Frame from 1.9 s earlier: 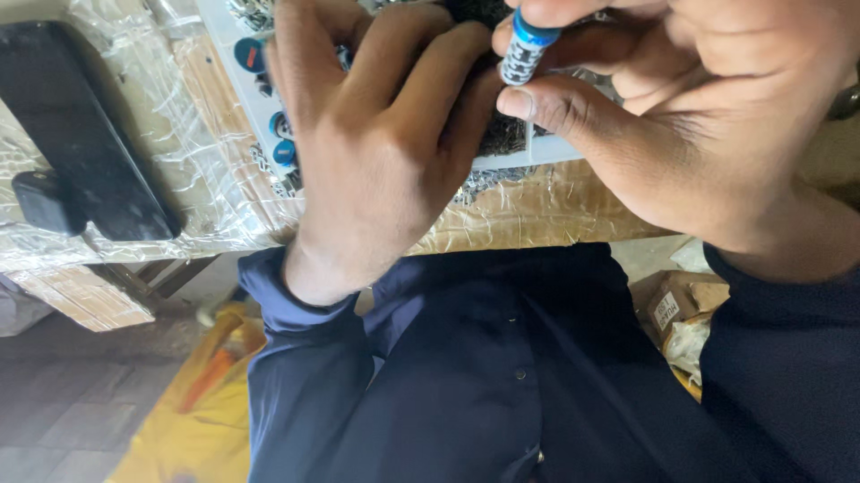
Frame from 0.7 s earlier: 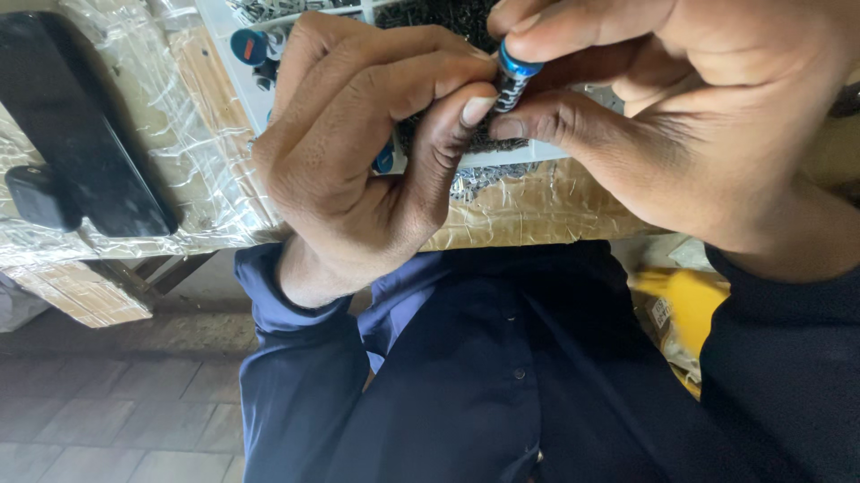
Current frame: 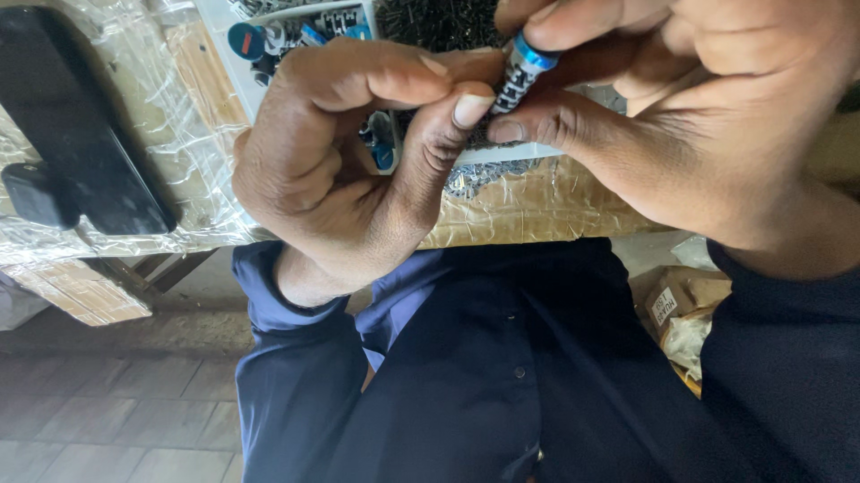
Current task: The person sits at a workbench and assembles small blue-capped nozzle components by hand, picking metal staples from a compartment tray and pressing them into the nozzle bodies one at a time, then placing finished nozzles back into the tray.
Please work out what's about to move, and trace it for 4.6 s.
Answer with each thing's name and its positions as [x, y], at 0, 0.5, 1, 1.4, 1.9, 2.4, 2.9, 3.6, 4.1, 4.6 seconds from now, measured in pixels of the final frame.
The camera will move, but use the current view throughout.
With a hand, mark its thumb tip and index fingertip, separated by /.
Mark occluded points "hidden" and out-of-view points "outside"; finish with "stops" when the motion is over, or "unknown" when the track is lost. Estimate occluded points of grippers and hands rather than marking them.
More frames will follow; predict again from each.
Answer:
blue-capped slotted metal cylinder: [521, 75] [539, 28] [514, 71] [519, 91] [521, 89] [532, 91] [534, 91] [542, 29] [541, 29] [535, 73]
left hand: [467, 98]/[420, 70] [462, 63]/[440, 57] [468, 90]/[408, 37] [471, 99]/[397, 54] [470, 102]/[401, 76] [490, 120]/[421, 89] [482, 114]/[408, 76] [491, 66]/[478, 43] [497, 61]/[473, 46] [504, 104]/[477, 75]
right hand: [527, 98]/[542, 23] [536, 84]/[558, 30] [523, 104]/[546, 31] [520, 111]/[545, 46] [518, 112]/[548, 47] [519, 119]/[554, 55] [524, 118]/[558, 49] [558, 67]/[563, 26] [548, 68]/[563, 29] [536, 111]/[553, 40]

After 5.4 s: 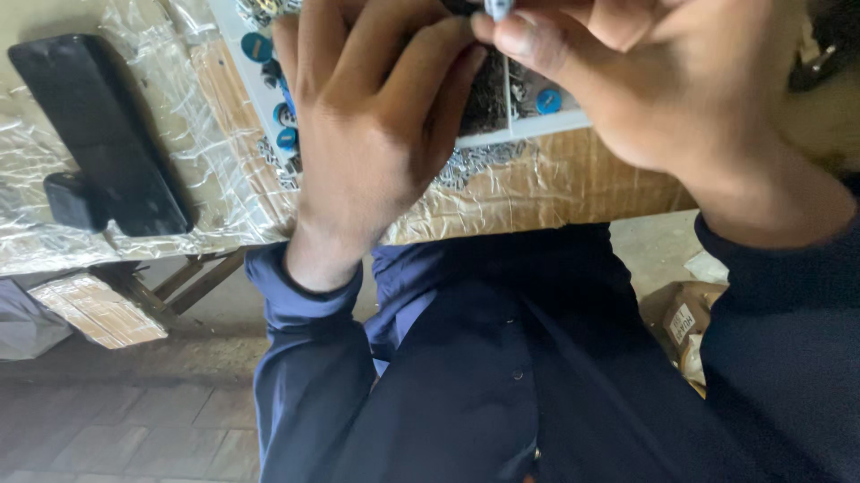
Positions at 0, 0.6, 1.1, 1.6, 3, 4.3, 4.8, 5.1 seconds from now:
blue-capped slotted metal cylinder: [500, 7] [537, 308] [605, 274] [756, 174] [592, 282] [571, 291] [531, 268] [508, 266]
black-headed keys on a ring: hidden hidden hidden [693, 181] [698, 164] stops
left hand: [449, 70]/[448, 35] [649, 105]/[662, 79] [508, 169]/[518, 151] [627, 204]/[659, 179] [533, 233]/[558, 214] [518, 217]/[513, 171] [435, 241]/[442, 231] [488, 270]/[480, 268]
right hand: [505, 66]/[503, 25] [551, 314]/[549, 298] [613, 282]/[623, 266] [775, 193]/[813, 162] [579, 309]/[602, 260] [567, 312]/[574, 265] [530, 298]/[537, 243] [508, 292]/[512, 245]

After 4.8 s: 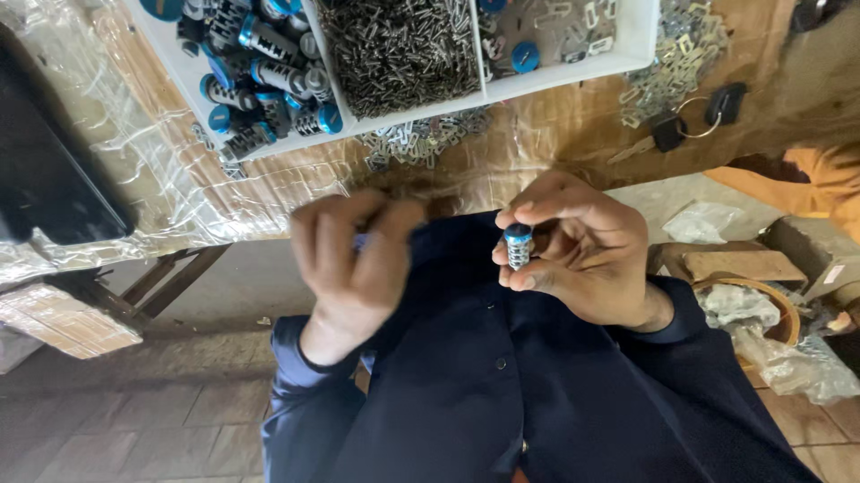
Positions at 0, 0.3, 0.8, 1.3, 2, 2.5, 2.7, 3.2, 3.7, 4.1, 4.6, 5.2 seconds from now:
blue-capped slotted metal cylinder: [517, 246] [493, 245] [465, 302] [471, 274] [494, 263] [502, 248] [476, 291] [516, 260] [511, 261] [495, 255] [477, 262] [492, 273]
left hand: [412, 224]/[418, 213] [471, 251]/[462, 250] [454, 302]/[439, 265] [369, 216]/[286, 167] [423, 250]/[421, 248] [485, 255]/[498, 254] [469, 299]/[476, 283] [437, 216]/[436, 206] [438, 229]/[431, 205] [367, 241]/[371, 241] [466, 281]/[459, 275] [448, 252]/[439, 230]
right hand: [517, 277]/[522, 219] [494, 273]/[496, 222] [477, 314]/[459, 280] [475, 300]/[465, 256] [496, 292]/[498, 239] [508, 278]/[501, 234] [489, 308]/[473, 265] [515, 287]/[514, 236] [508, 284]/[507, 234] [493, 280]/[495, 233] [482, 290]/[475, 251] [493, 298]/[488, 254]

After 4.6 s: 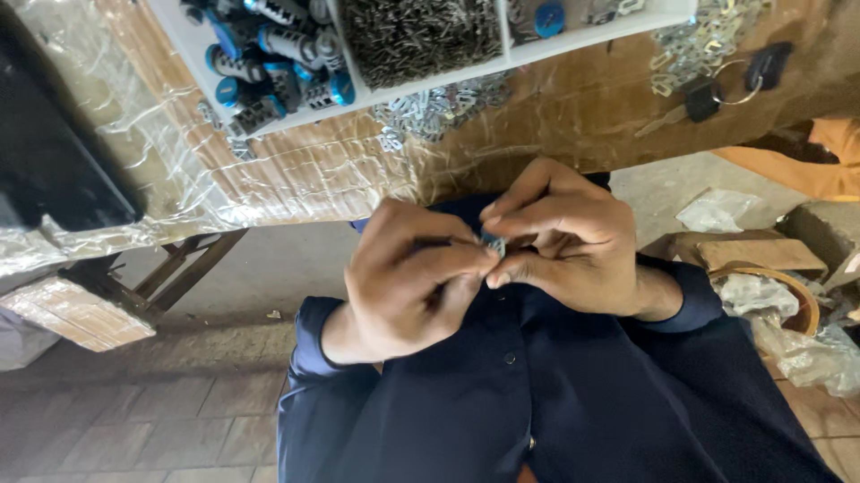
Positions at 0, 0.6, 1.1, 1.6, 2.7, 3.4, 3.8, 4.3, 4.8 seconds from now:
blue-capped slotted metal cylinder: [493, 244] [509, 255] [526, 247] [512, 250] [549, 230] [540, 251] [777, 182] [504, 242] [492, 279]
black-headed keys on a ring: [734, 83] [734, 83] [734, 83] [734, 83] [734, 83] [734, 83] [734, 83] [416, 254] [427, 308]
left hand: [483, 264]/[476, 256] [463, 235]/[454, 210] [416, 211]/[420, 216] [511, 283]/[512, 270] [561, 243]/[563, 242] [565, 260]/[569, 224] [682, 159]/[722, 100] [479, 260]/[454, 236] [480, 298]/[466, 288]
right hand: [499, 273]/[492, 232] [511, 282]/[505, 235] [527, 277]/[530, 224] [524, 277]/[514, 232] [553, 263]/[557, 214] [558, 280]/[562, 235] [752, 190]/[796, 167] [527, 249]/[537, 233] [491, 284]/[504, 268]

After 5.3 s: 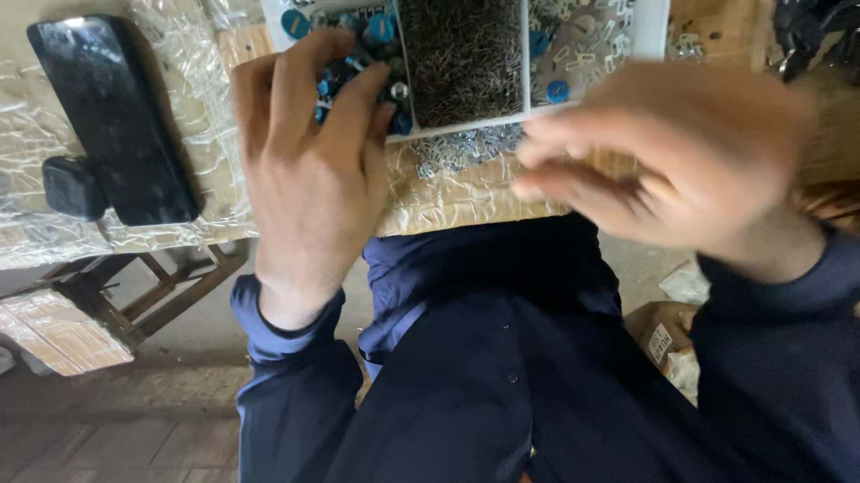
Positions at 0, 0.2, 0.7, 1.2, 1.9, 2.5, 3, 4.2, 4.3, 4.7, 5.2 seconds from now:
blue-capped slotted metal cylinder: hidden [321, 85] outside [513, 16] [504, 56] [495, 58] [495, 56] [499, 48] [501, 50] [502, 34] [512, 31]
left hand: [368, 116]/[369, 84] [375, 110]/[367, 84] [464, 65]/[454, 45] [474, 64]/[468, 40] [488, 69]/[470, 49] [493, 74]/[470, 58] [475, 67]/[459, 49] [484, 69]/[468, 46] [479, 74]/[463, 52] [500, 43]/[473, 25] [467, 63]/[467, 37]
right hand: [518, 196]/[530, 147] [451, 85]/[439, 45] outside [518, 41]/outside [522, 69]/[522, 21] [508, 69]/[507, 35] [506, 70]/[509, 25] [515, 69]/[505, 17] [513, 72]/[507, 19] [520, 59]/[509, 17] [536, 65]/[551, 47]

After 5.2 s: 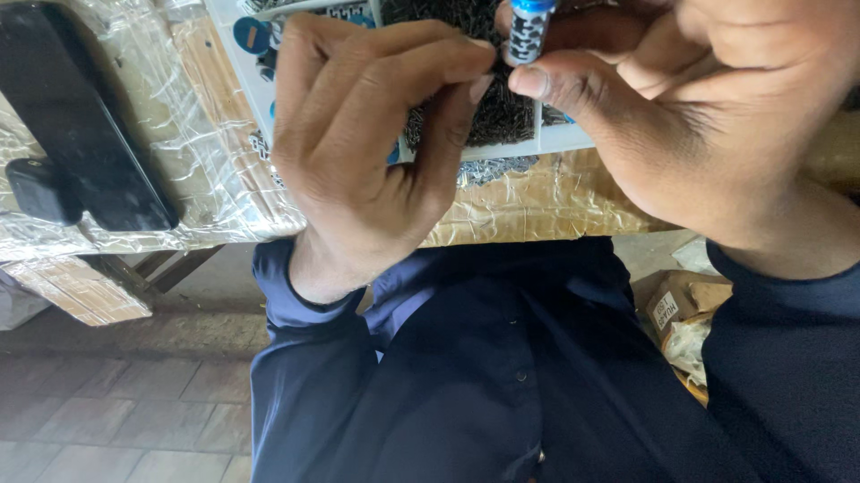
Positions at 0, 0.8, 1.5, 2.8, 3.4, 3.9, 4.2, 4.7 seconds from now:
blue-capped slotted metal cylinder: [528, 30] [530, 38] [504, 83] [508, 91] [516, 39] [521, 78] [505, 94] [620, 29]
left hand: [467, 76]/[465, 50] [485, 72]/[466, 52] [506, 116]/[462, 91] [487, 111]/[427, 93] [482, 81]/[468, 58] [476, 113]/[448, 94] [484, 108]/[451, 83] [493, 86]/[505, 66]
right hand: [555, 75]/[575, 54] [547, 86]/[555, 31] [521, 105]/[524, 62] [514, 109]/[528, 60] [542, 86]/[561, 36] [520, 94]/[539, 42] [533, 97]/[544, 58] [633, 130]/[673, 74]

